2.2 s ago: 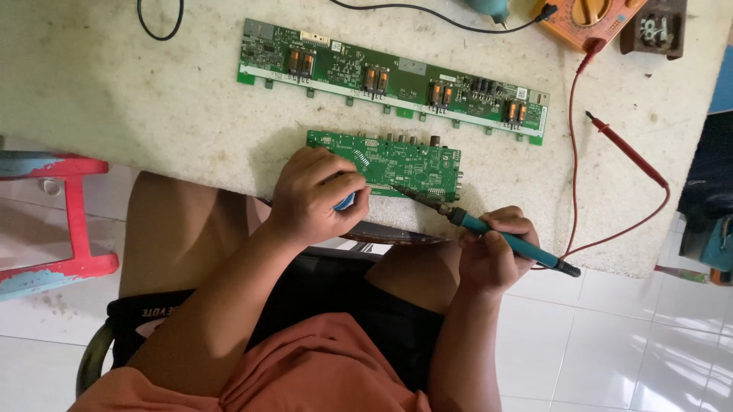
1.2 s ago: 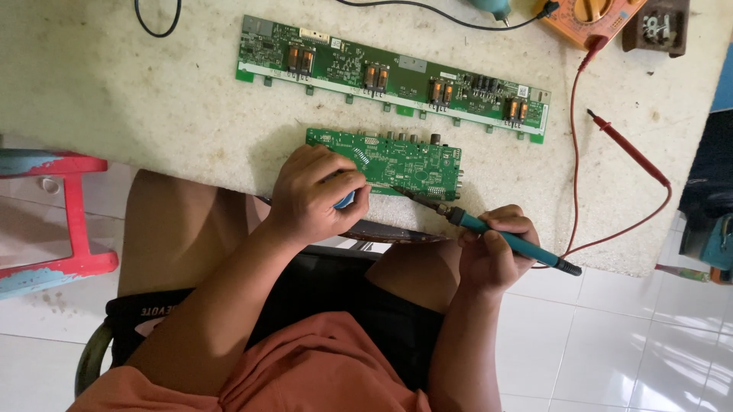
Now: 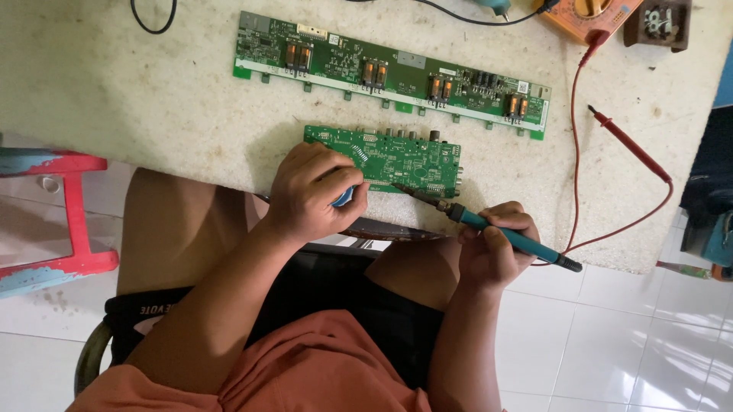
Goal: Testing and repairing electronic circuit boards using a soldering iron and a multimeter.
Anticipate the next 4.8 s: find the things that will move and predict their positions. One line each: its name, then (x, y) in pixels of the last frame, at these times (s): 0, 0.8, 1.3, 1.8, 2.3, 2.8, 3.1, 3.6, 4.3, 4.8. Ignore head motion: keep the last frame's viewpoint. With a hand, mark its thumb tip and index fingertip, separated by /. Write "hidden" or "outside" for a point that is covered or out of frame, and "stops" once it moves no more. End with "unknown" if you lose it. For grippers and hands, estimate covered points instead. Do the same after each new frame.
right hand: (485, 230)/(491, 229) (488, 229)/(493, 229) (487, 230)/(492, 229) (485, 230)/(491, 228) (487, 231)/(493, 229) (491, 232)/(496, 231) (506, 233)/(511, 231) (504, 231)/(509, 231) (501, 233)/(508, 233) (495, 233)/(503, 232)

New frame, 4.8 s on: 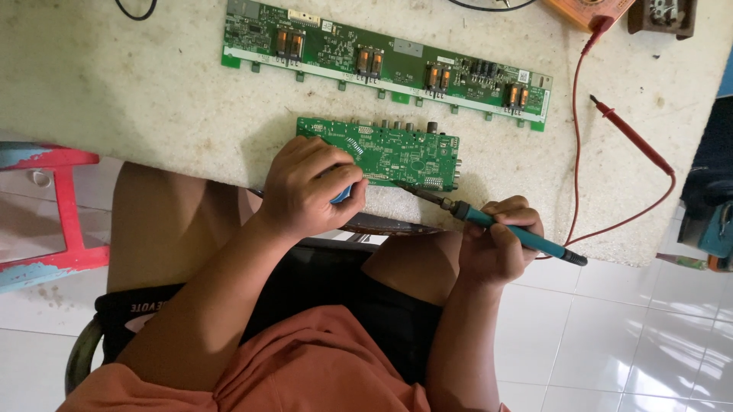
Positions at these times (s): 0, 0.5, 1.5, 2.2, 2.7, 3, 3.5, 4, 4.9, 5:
teal soldering iron: (489, 222) (487, 222) (487, 220) (489, 221) (503, 216) (498, 203) (442, 194) (433, 205) (441, 200) (441, 201)
blue solder wire spool: (340, 193) (340, 193) (340, 193) (341, 192) (282, 127) (276, 118) (273, 138) (277, 140) stops
left hand: (360, 172)/(361, 181) (360, 170)/(359, 180) (359, 171)/(361, 180) (359, 169)/(360, 179) (310, 112)/(302, 117) (300, 108)/(295, 111) (298, 130)/(286, 132) stops
right hand: (493, 228)/(502, 226) (490, 225)/(496, 225) (490, 225)/(497, 225) (496, 225)/(500, 228) (514, 221)/(527, 209) (514, 218)/(519, 208) (431, 186)/(449, 183) (425, 198)/(438, 203) (435, 199)/(449, 204) (433, 206)/(447, 211)

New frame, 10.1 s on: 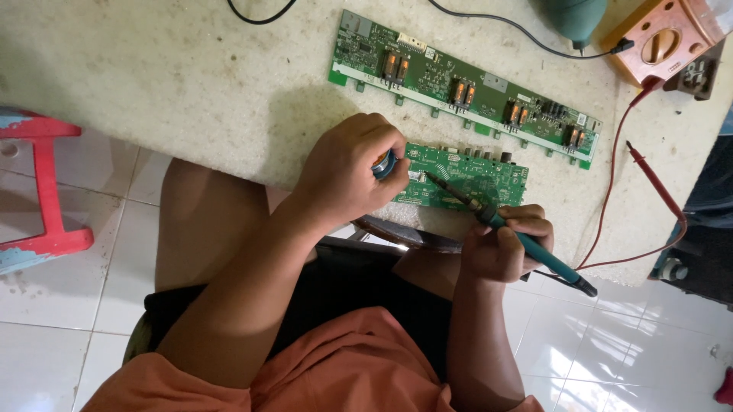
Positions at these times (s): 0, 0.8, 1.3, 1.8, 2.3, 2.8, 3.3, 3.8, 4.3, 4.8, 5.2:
blue solder wire spool: (385, 165) (387, 159) (388, 160) (388, 161) (388, 160) (387, 161) (387, 161) (366, 157) (371, 164) stops
left hand: (405, 155)/(398, 160) (404, 148)/(398, 153) (406, 150)/(398, 153) (407, 149)/(399, 153) (405, 149)/(398, 154) (406, 150)/(398, 154) (405, 151)/(397, 154) (390, 155)/(385, 163) (389, 166)/(380, 173) stops
right hand: (504, 230)/(516, 234) (509, 225)/(515, 227) (498, 224)/(507, 229) (499, 229)/(509, 232) (492, 224)/(507, 231) (487, 221)/(503, 226) (488, 224)/(503, 227) (494, 228)/(507, 230) (505, 238)/(513, 235) (497, 239)/(514, 236) (492, 237)/(505, 234)

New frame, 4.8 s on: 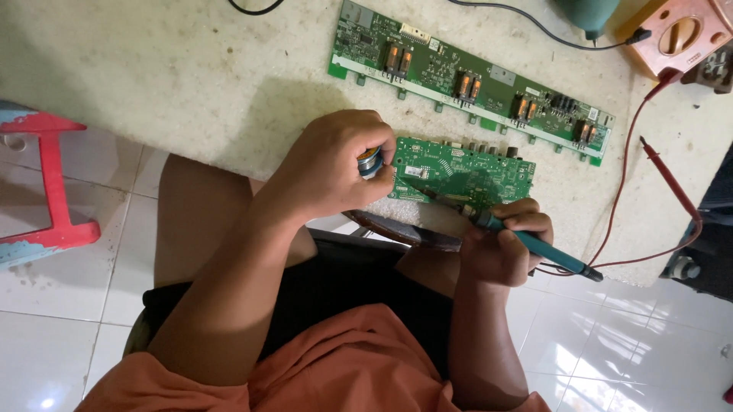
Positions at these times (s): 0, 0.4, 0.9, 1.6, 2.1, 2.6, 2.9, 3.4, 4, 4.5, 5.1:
teal soldering iron: (510, 232) (506, 232) (506, 232) (505, 232) (505, 231) (505, 230) (505, 229) (505, 230) (509, 233) (509, 232) (475, 229)
blue solder wire spool: (370, 161) (371, 162) (370, 161) (370, 161) (370, 161) (370, 161) (370, 161) (371, 161) (366, 152) (359, 143) (354, 139)
left hand: (386, 164)/(377, 171) (388, 165)/(380, 170) (386, 164)/(377, 171) (386, 163)/(379, 170) (387, 162)/(380, 169) (386, 162)/(379, 169) (386, 163)/(378, 170) (386, 160)/(377, 170) (390, 155)/(381, 163) (386, 135)/(379, 143) (374, 128)/(372, 132)
right hand: (501, 239)/(518, 236) (495, 237)/(509, 234) (494, 235)/(506, 232) (494, 233)/(505, 231) (495, 232)/(505, 230) (496, 229)/(506, 228) (496, 228)/(507, 228) (494, 231)/(507, 229) (491, 226)/(505, 232) (498, 236)/(510, 232) (464, 239)/(478, 227)

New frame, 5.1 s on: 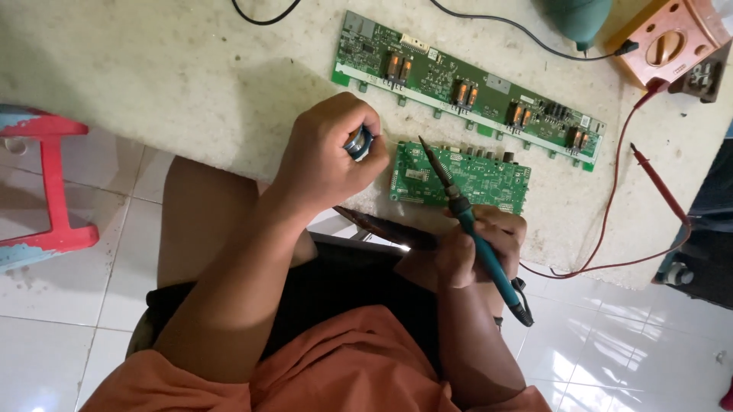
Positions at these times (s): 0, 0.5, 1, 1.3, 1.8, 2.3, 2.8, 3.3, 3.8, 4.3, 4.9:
right hand: (463, 240)/(477, 229) (460, 240)/(470, 230) (456, 241)/(467, 230) stops

